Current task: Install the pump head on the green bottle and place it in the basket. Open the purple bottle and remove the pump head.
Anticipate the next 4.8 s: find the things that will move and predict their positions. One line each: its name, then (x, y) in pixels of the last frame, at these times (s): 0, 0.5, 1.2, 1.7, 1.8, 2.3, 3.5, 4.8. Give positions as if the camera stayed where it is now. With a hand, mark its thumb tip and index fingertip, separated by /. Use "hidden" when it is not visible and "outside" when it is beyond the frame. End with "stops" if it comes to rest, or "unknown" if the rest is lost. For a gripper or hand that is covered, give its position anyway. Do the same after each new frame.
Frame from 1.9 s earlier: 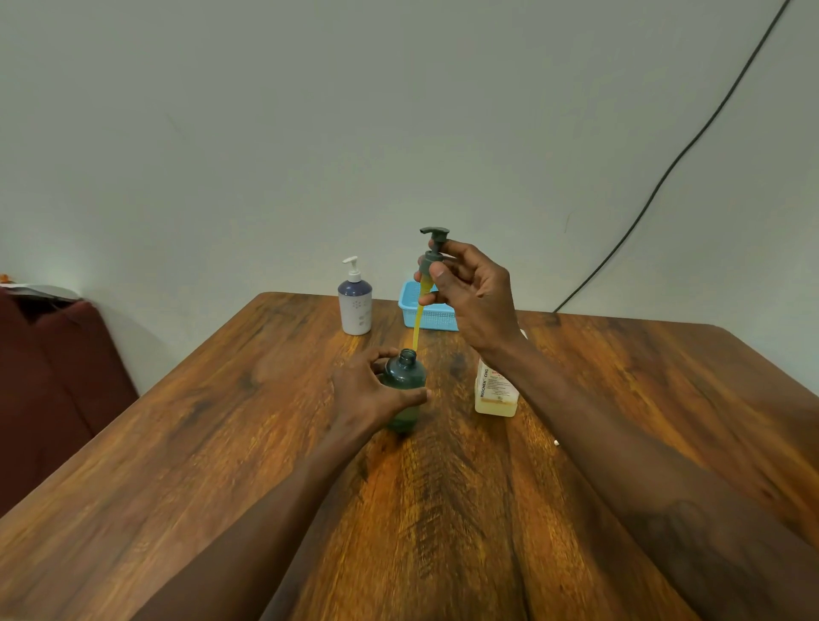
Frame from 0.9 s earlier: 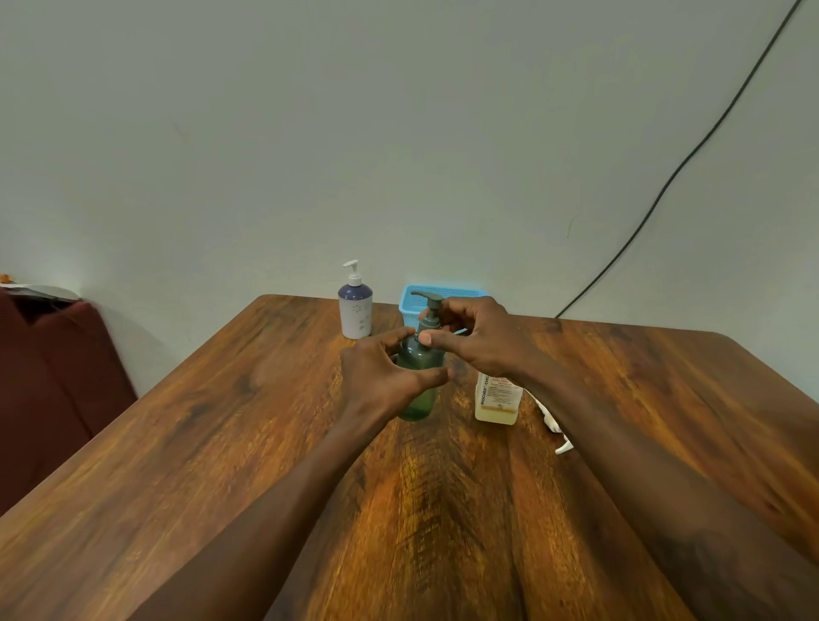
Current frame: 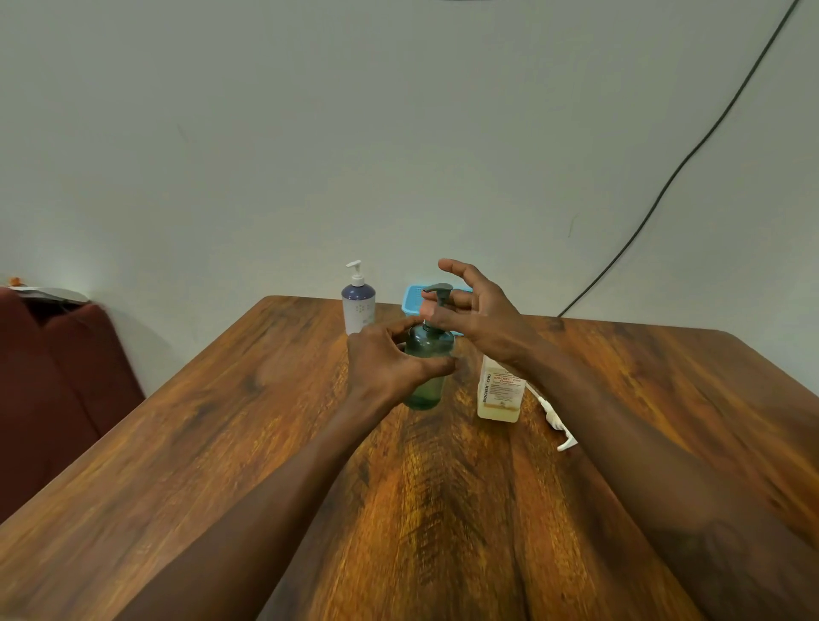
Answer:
green bottle: (426, 366) (421, 363) (417, 365) (411, 360) (412, 360) (406, 321) (420, 304) (420, 298)
dark green pump head: (436, 310) (430, 310) (426, 306) (422, 310) (422, 308) (413, 271) (421, 271) (422, 275)
purple bottle with white label: (358, 310) (358, 310) (358, 310) (358, 310) (358, 310) (358, 310) (358, 310) (380, 335)
small white pump head: (357, 274) (357, 274) (357, 274) (357, 274) (357, 274) (357, 274) (357, 274) (388, 290)
left hand: (457, 354)/(426, 317) (452, 350)/(418, 311) (446, 349)/(412, 315) (441, 352)/(412, 318) (442, 352)/(414, 316) (430, 310)/(408, 282) (404, 299)/(403, 287) (403, 334)/(381, 305)
right hand: (422, 315)/(437, 268) (426, 325)/(436, 271) (410, 318)/(436, 295) (405, 323)/(413, 283) (404, 322)/(413, 294) (397, 283)/(414, 268) (410, 279)/(416, 279) (374, 293)/(386, 303)

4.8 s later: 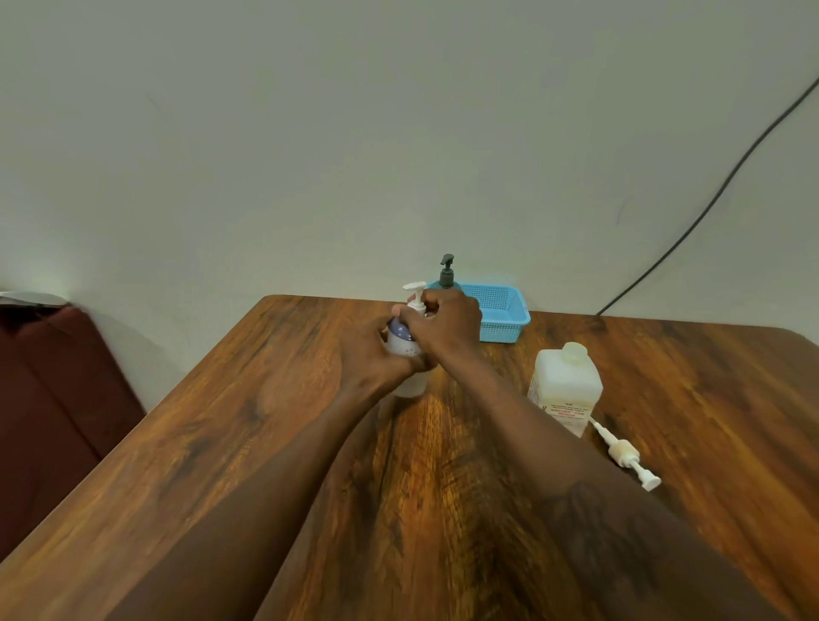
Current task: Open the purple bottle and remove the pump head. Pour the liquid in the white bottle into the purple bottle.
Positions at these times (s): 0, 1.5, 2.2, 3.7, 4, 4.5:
purple bottle with white label: (406, 355) (478, 441) (389, 431) (471, 417) (502, 405) (508, 410)
small white pump head: (416, 301) (523, 376) (566, 336) (573, 506) stops
left hand: (435, 355)/(405, 317) (503, 451)/(477, 380) (425, 438)/(378, 378) (499, 432)/(462, 362) (532, 423)/(490, 353) (542, 423)/(498, 353)
right hand: (397, 304)/(412, 316) (476, 381)/(504, 332) (527, 336)/(556, 277) (526, 410)/(533, 357) (542, 401)/(591, 322) (551, 381)/(592, 328)

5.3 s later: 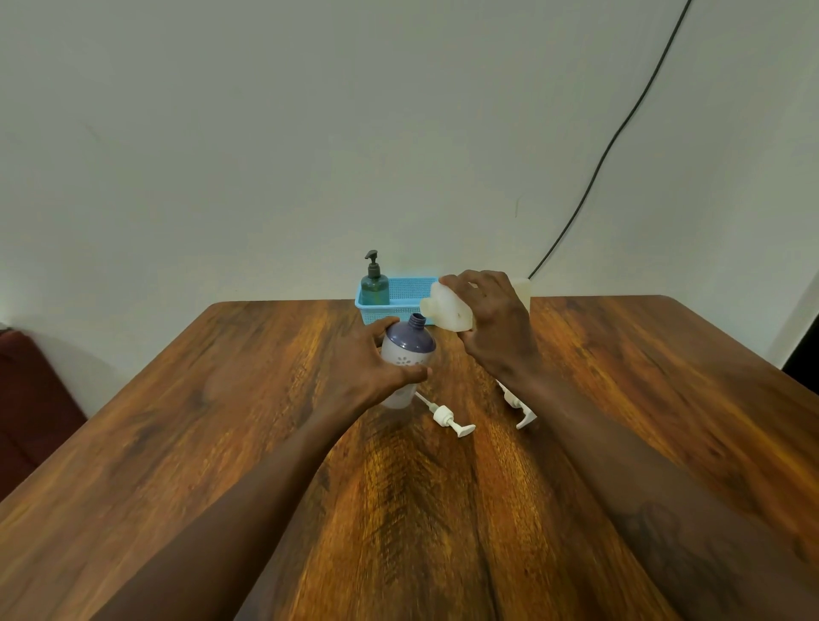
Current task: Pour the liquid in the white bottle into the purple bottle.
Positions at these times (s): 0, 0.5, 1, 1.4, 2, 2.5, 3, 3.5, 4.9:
purple bottle with white label: (404, 362) (403, 364) (401, 367) (397, 369) (397, 371) (397, 373) (398, 374) (399, 376) (390, 381)
square translucent white bottle: (473, 303) (474, 301) (473, 299) (471, 300) (471, 299) (470, 297) (468, 294) (461, 293) (465, 354)
left hand: (428, 367)/(400, 318) (425, 370)/(398, 321) (422, 375)/(398, 324) (420, 378)/(397, 328) (419, 380)/(394, 331) (420, 381)/(398, 331) (418, 382)/(395, 331) (421, 384)/(398, 334) (412, 388)/(382, 340)
right hand: (459, 330)/(454, 278) (466, 328)/(448, 280) (461, 325)/(444, 283) (461, 323)/(442, 282) (462, 324)/(440, 283) (460, 323)/(437, 284) (461, 323)/(433, 287) (462, 319)/(426, 290) (451, 355)/(469, 306)

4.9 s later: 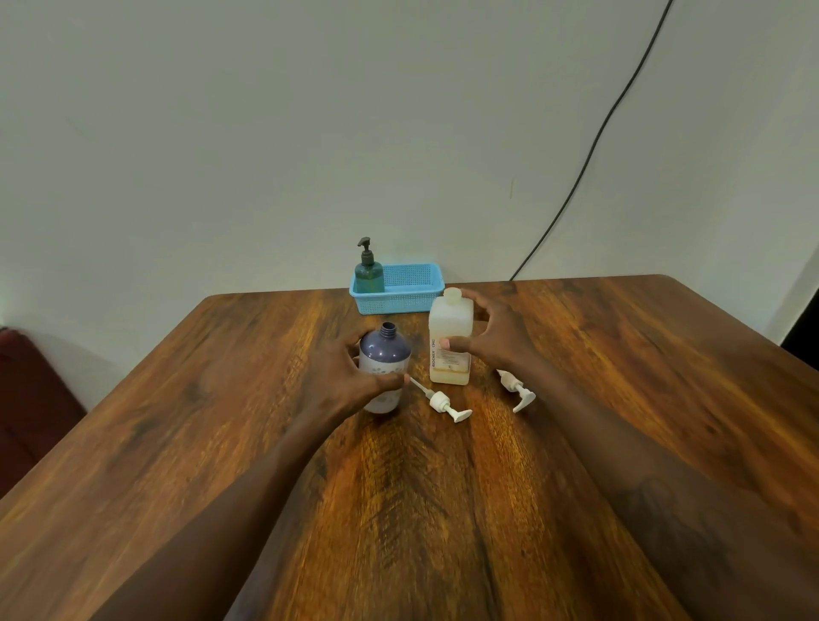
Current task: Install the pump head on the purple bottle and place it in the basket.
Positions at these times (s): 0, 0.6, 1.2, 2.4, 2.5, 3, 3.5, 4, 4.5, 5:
purple bottle with white label: (384, 369) (372, 386) (351, 386) (353, 380) (354, 380) (369, 362) (391, 362) (394, 342) (400, 333) (401, 315)
small white pump head: (440, 402) (440, 402) (391, 338) (388, 249) (389, 251) (371, 302) (403, 291) (400, 275) (408, 271) (406, 249)
left hand: (406, 375)/(375, 328) (394, 390)/(363, 340) (372, 392)/(345, 344) (376, 382)/(345, 335) (377, 383)/(346, 336) (395, 364)/(364, 313) (422, 358)/(393, 311) (425, 338)/(393, 292) (432, 329)/(395, 287) (432, 310)/(399, 271)
right hand: (446, 341)/(463, 291) (447, 389)/(427, 376) (394, 344)/(386, 334) (389, 253)/(387, 242) (388, 257)/(386, 243) (366, 320)/(368, 300) (369, 307)/(410, 312) (381, 297)/(397, 265) (394, 281)/(419, 228) (393, 264)/(411, 236)

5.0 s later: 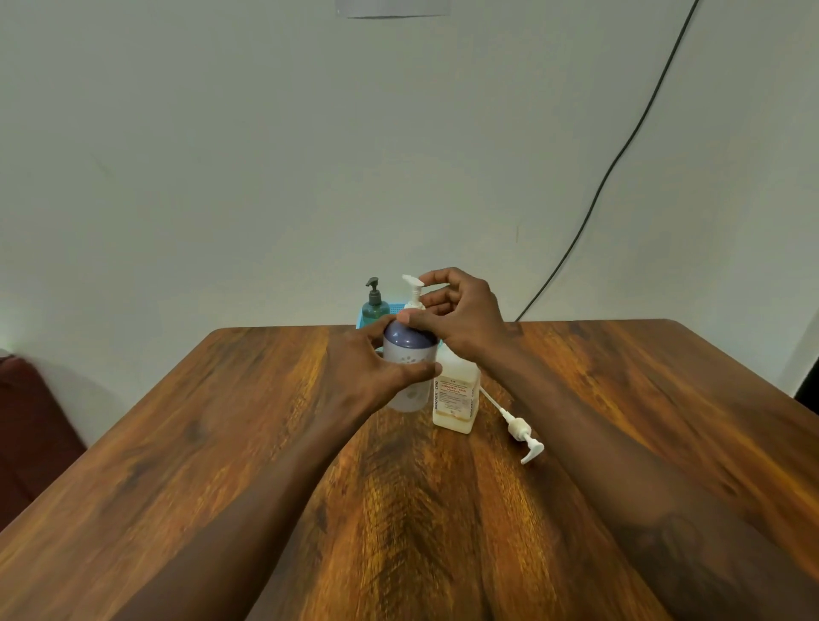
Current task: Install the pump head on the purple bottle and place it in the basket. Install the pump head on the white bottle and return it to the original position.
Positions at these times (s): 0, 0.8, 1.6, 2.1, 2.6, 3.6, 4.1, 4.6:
purple bottle with white label: (408, 364) (407, 321) (414, 284) (426, 306) (429, 313) stops
small white pump head: (415, 297) (412, 262) (416, 246) (425, 275) (428, 286) stops
square translucent white bottle: (457, 389) (457, 389) (457, 389) (457, 389) (457, 389) (457, 389) (453, 382) (429, 379)
white pump head with long tube: (518, 429) (518, 429) (518, 429) (518, 429) (518, 429) (518, 429) (518, 429) (490, 412)
left hand: (440, 358)/(407, 317) (435, 315)/(403, 284) (437, 284)/(407, 258) (440, 312)/(415, 291) (398, 336)/(396, 333) (421, 311)/(418, 321) (481, 383)/(449, 340) (457, 380)/(422, 329)
right hand: (402, 312)/(420, 284) (396, 276)/(413, 258) (416, 242)/(414, 228) (421, 275)/(422, 270) (426, 308)/(440, 308) (463, 347)/(459, 344) (522, 416)/(507, 426) (503, 418)/(483, 410)

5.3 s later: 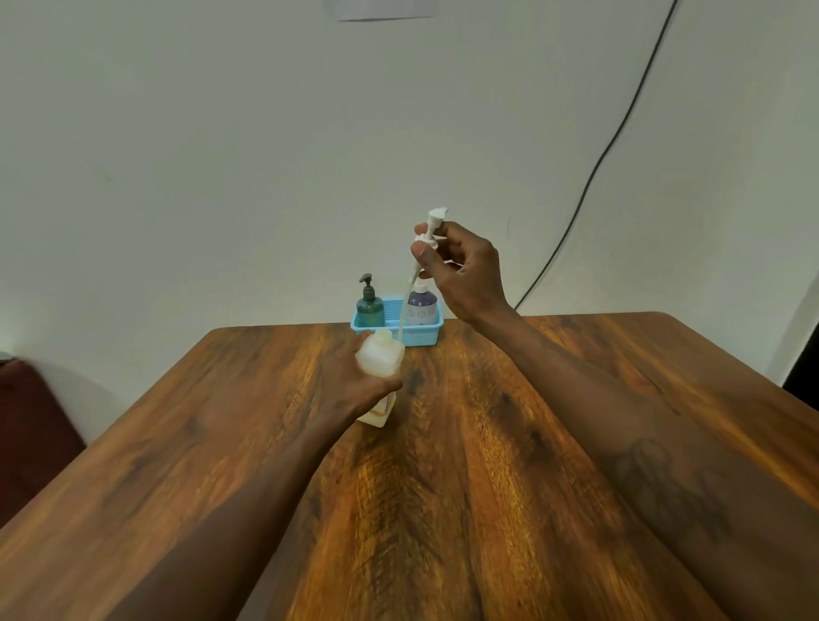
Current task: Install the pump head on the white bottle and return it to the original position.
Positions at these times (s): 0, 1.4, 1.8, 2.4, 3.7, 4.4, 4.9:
square translucent white bottle: (379, 376) (389, 351) (394, 343) (393, 338) (396, 349) (402, 349) (404, 336)
white pump head with long tube: (425, 246) (406, 283) (404, 276) (405, 263) (409, 275) (413, 271) (414, 265)
left hand: (402, 376)/(366, 331) (412, 340)/(371, 265) (414, 335)/(364, 263) (417, 326)/(365, 252) (415, 337)/(381, 267) (422, 332)/(378, 253) (425, 327)/(391, 270)
right hand: (420, 244)/(421, 230) (399, 301)/(404, 287) (398, 258)/(403, 285) (388, 266)/(405, 246) (392, 294)/(404, 278) (388, 288)/(421, 283) (401, 275)/(406, 266)

